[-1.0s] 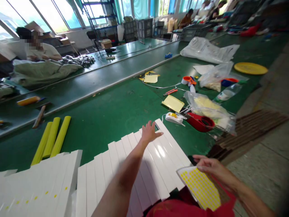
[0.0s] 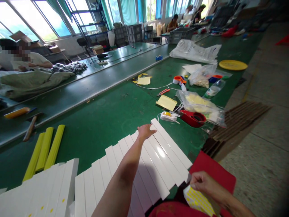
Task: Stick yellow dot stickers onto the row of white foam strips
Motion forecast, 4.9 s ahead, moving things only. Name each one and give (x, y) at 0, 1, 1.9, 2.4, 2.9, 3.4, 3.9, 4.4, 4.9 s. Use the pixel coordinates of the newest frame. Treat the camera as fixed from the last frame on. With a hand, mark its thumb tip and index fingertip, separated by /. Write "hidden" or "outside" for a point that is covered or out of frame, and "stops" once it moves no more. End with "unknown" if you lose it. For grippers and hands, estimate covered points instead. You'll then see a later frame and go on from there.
sheet of yellow dot stickers: (199, 200) hidden hidden (158, 200) (156, 199) (154, 203) (157, 196) (145, 207) (148, 215)
white foam strip: (172, 143) (176, 147) (171, 141) stops
left hand: (156, 131)/(152, 126) (161, 127)/(156, 120) outside outside outside outside outside (134, 196)/(121, 169) (142, 205)/(141, 179)

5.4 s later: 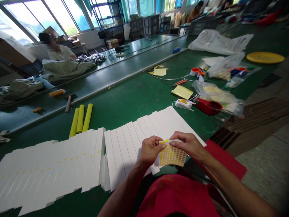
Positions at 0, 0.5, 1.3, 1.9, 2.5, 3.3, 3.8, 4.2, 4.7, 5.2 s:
sheet of yellow dot stickers: (172, 154) (173, 151) (191, 153) (215, 152) (210, 147) (204, 147) (206, 147) (207, 146) (201, 145) (200, 146)
yellow dot sticker: hidden (162, 138) (176, 129) (180, 126) (184, 124) stops
left hand: (167, 146)/(164, 143) (162, 138)/(164, 138) (174, 127)/(175, 129) (182, 122)/(182, 124) (194, 130)/(195, 132) (190, 136)/(191, 138) (178, 125)/(179, 127) (178, 125)/(172, 118) (185, 133)/(186, 136) (183, 135)/(183, 136)
right hand: (170, 143)/(170, 144) (169, 142)/(170, 143) (186, 144)/(184, 146) (209, 142)/(206, 144) (207, 137)/(203, 139) (198, 137)/(195, 140) (201, 138)/(198, 140) (201, 137)/(199, 140) (197, 136)/(194, 138) (194, 136)/(192, 139)

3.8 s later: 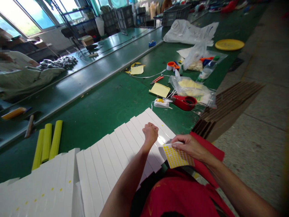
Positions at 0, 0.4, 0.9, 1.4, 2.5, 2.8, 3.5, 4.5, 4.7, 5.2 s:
sheet of yellow dot stickers: (178, 156) (179, 155) (173, 154) (173, 155) (173, 156) (167, 160) (162, 166) (167, 163) (168, 161) (167, 157)
left hand: (156, 128)/(157, 131) (156, 129)/(149, 122) (159, 141)/(161, 143) (157, 144)/(157, 145) (152, 141)/(154, 145) (159, 154)/(150, 136) (150, 152)/(150, 150) (142, 139)/(145, 138) (141, 137)/(144, 135) (151, 145)/(152, 144)
right hand: (172, 146)/(171, 147) (173, 146)/(172, 147) (168, 145)/(167, 146) (167, 145)/(166, 146) (167, 146)/(167, 147) (162, 147)/(160, 146) (156, 152)/(155, 148) (160, 148)/(159, 146) (162, 146)/(161, 144) (160, 144)/(159, 142)

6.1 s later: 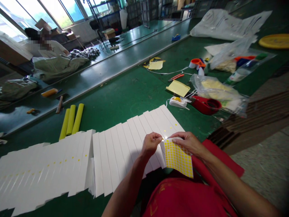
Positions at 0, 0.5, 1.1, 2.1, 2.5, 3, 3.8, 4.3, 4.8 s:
sheet of yellow dot stickers: (178, 157) (181, 157) (178, 158) (173, 159) (173, 158) (173, 159) (167, 156) (163, 158) (157, 157)
left hand: (161, 138)/(161, 139) (154, 131)/(156, 133) (166, 141)/(166, 139) (161, 143)/(162, 143) (159, 141)/(159, 141) (150, 134)/(151, 135) (158, 145)/(152, 133) (154, 147)/(151, 138) (148, 147)/(147, 139)
right hand: (172, 141)/(170, 140) (175, 141)/(173, 140) (172, 141)/(170, 140) (167, 142)/(165, 141) (167, 143)/(165, 142) (167, 143)/(165, 142) (164, 143)/(160, 135) (160, 145)/(157, 136) (157, 143)/(160, 146)

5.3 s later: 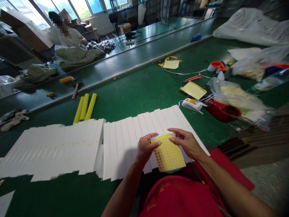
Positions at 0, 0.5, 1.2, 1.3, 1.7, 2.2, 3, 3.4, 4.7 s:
sheet of yellow dot stickers: (168, 152) (166, 155) (164, 159) (165, 159) (163, 161) (164, 162) (168, 164) (168, 165) (168, 162)
left hand: (162, 143)/(159, 136) (162, 146)/(159, 140) (162, 150)/(159, 137) (161, 150)/(156, 134) (159, 149)/(157, 139) (160, 150)/(159, 145) (158, 144)/(156, 140) (161, 144)/(162, 144) (161, 139)/(162, 140)
right hand: (170, 139)/(168, 131) (170, 144)/(168, 139) (171, 144)/(168, 135) (169, 145)/(167, 135) (167, 146)/(166, 139) (168, 148)/(167, 146) (165, 147)/(167, 150) (162, 148)/(166, 153) (164, 146)/(168, 151)

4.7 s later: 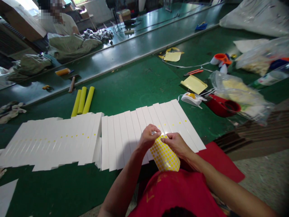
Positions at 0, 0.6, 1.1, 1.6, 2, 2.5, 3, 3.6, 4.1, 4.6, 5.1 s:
sheet of yellow dot stickers: (165, 154) (165, 155) (166, 156) (167, 156) (168, 156) (166, 157) (165, 156) (163, 154) (161, 152) stops
left hand: (159, 133)/(159, 134) (161, 135)/(161, 136) (161, 135)/(161, 135) (151, 128)/(151, 128) (154, 130)/(154, 132) (158, 136)/(159, 137) (143, 129)/(145, 130) (152, 134)/(153, 137) (145, 131)/(146, 132) (137, 130)/(138, 132) (136, 131)/(134, 128)
right hand: (161, 139)/(165, 144) (162, 139)/(165, 143) (162, 140)/(163, 144) (164, 141)/(166, 144) (164, 141)/(166, 144) (162, 142)/(165, 144) (161, 141)/(164, 144) (159, 139)/(165, 142) (157, 138)/(160, 141) stops

